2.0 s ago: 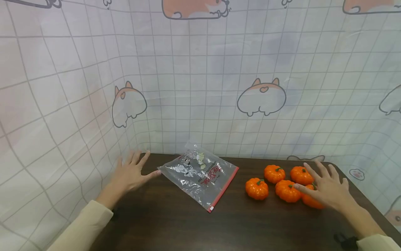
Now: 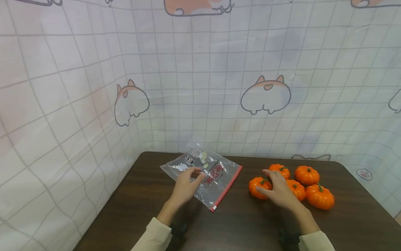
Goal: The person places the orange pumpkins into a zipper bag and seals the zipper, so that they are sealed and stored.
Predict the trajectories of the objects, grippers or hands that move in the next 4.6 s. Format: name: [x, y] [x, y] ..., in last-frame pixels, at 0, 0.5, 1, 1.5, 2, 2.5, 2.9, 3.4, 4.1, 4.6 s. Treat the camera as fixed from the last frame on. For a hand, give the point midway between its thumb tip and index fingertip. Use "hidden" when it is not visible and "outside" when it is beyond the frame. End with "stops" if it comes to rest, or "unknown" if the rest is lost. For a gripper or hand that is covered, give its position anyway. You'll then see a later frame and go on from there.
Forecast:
left hand: [204, 171] [211, 180] [216, 193] [215, 200] [212, 202] [210, 198] [211, 198] [213, 198] [208, 185] [205, 193]
right hand: [256, 176] [254, 180] [252, 182] stops

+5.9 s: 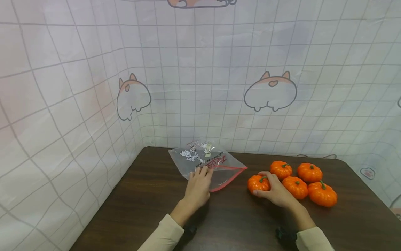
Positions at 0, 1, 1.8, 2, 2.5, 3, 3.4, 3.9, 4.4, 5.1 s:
clear zipper bag with red seal: [206, 164] [203, 164] [204, 163] [204, 164] [207, 163] [210, 162] [213, 163] [214, 163] [217, 163] [223, 161]
small orange pumpkin: [259, 185] [258, 187] [259, 187] [259, 188] [254, 184] [241, 183] [232, 184] [228, 185] [232, 185] [233, 182]
left hand: [209, 175] [201, 180] [198, 169] [197, 174] [200, 170] [203, 169] [209, 171] [211, 171] [213, 178] [214, 185]
right hand: [253, 180] [253, 182] [253, 182] [253, 182] [249, 178] [237, 178] [229, 179] [224, 179] [231, 176] [232, 172]

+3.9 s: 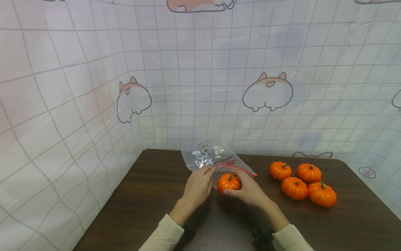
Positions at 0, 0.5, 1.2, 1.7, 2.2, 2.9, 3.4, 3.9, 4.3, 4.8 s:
clear zipper bag with red seal: [216, 163] [218, 163] [224, 161] [224, 164] [219, 166] stops
left hand: [212, 171] [214, 178] [216, 185] [215, 180] [215, 175] [216, 178] [215, 175] [214, 174] stops
right hand: [225, 178] [232, 175] [233, 172] [232, 177] [232, 178] [234, 178] [234, 179] [234, 179] [251, 172] [281, 168]

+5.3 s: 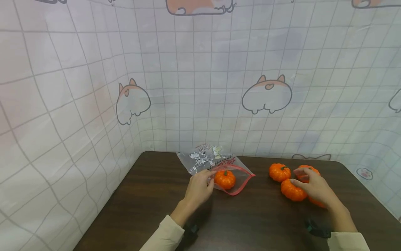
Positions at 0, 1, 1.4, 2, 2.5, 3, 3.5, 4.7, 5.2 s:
small orange pumpkin: [294, 190] [284, 190] [280, 191] [279, 190] [278, 190] [275, 187] [270, 184] [256, 186] [248, 191]
right hand: [287, 174] [281, 182] [276, 184] [275, 186] [273, 186] [270, 181] [267, 179] [253, 181] [246, 185]

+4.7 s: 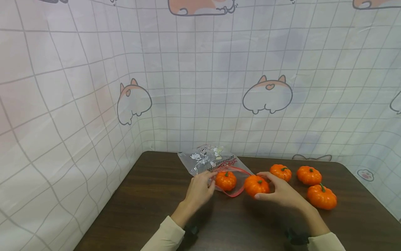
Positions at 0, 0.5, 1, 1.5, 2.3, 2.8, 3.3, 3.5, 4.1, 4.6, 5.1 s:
small orange pumpkin: [226, 181] [226, 181] [226, 181] [226, 181] [227, 176] [223, 171] [222, 171] [221, 170] stops
small orange pumpkin: [257, 187] [249, 191] [243, 193] [238, 191] [233, 187] [230, 184] [229, 185] [227, 185] [226, 185] stops
right hand: [253, 182] [246, 186] [240, 188] [237, 185] [231, 181] [228, 181] [226, 182] [226, 183] [226, 182] [227, 182] [230, 182]

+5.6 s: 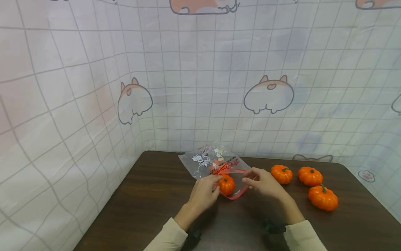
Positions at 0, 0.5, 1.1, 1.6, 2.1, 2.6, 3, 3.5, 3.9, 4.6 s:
right hand: [241, 176] [259, 165] [275, 160] [281, 165] [278, 169] [278, 171] [277, 173] [276, 173] [274, 173] [272, 167]

